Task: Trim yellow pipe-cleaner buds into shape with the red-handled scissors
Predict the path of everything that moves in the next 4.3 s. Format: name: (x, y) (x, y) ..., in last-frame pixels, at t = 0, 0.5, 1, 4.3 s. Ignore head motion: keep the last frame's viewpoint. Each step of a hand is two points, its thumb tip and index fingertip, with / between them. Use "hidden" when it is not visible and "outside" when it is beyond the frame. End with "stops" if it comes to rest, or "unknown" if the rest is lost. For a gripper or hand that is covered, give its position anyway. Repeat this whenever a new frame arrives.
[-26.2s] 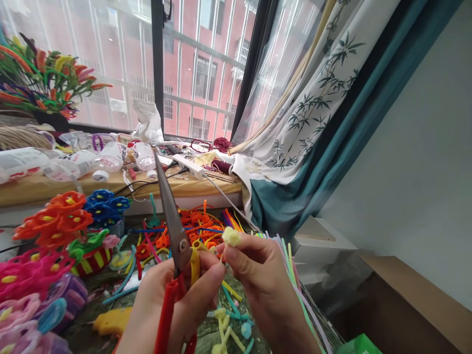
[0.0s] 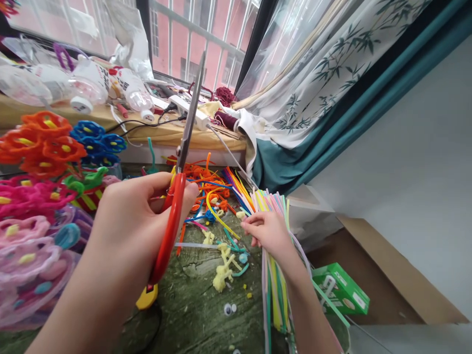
red-handled scissors: hidden (164, 171) (167, 172) (191, 189)
pale yellow pipe-cleaner bud: (241, 214) (243, 215) (236, 217) (220, 202)
right hand: (242, 226)/(241, 231) (249, 222)/(247, 228) (233, 224)/(236, 226) (218, 208)/(230, 204)

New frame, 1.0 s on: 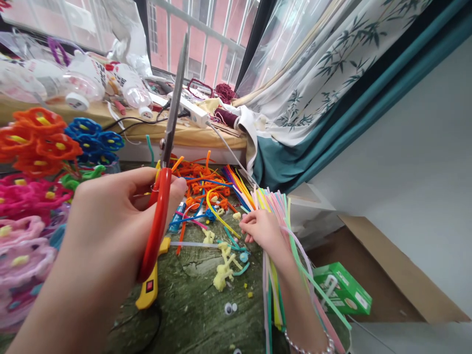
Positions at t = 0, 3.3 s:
red-handled scissors: (164, 170) (190, 188)
pale yellow pipe-cleaner bud: (237, 215) (220, 201)
left hand: (191, 181)/(167, 218) (222, 202)/(186, 220)
right hand: (234, 222)/(236, 224) (218, 208)/(230, 204)

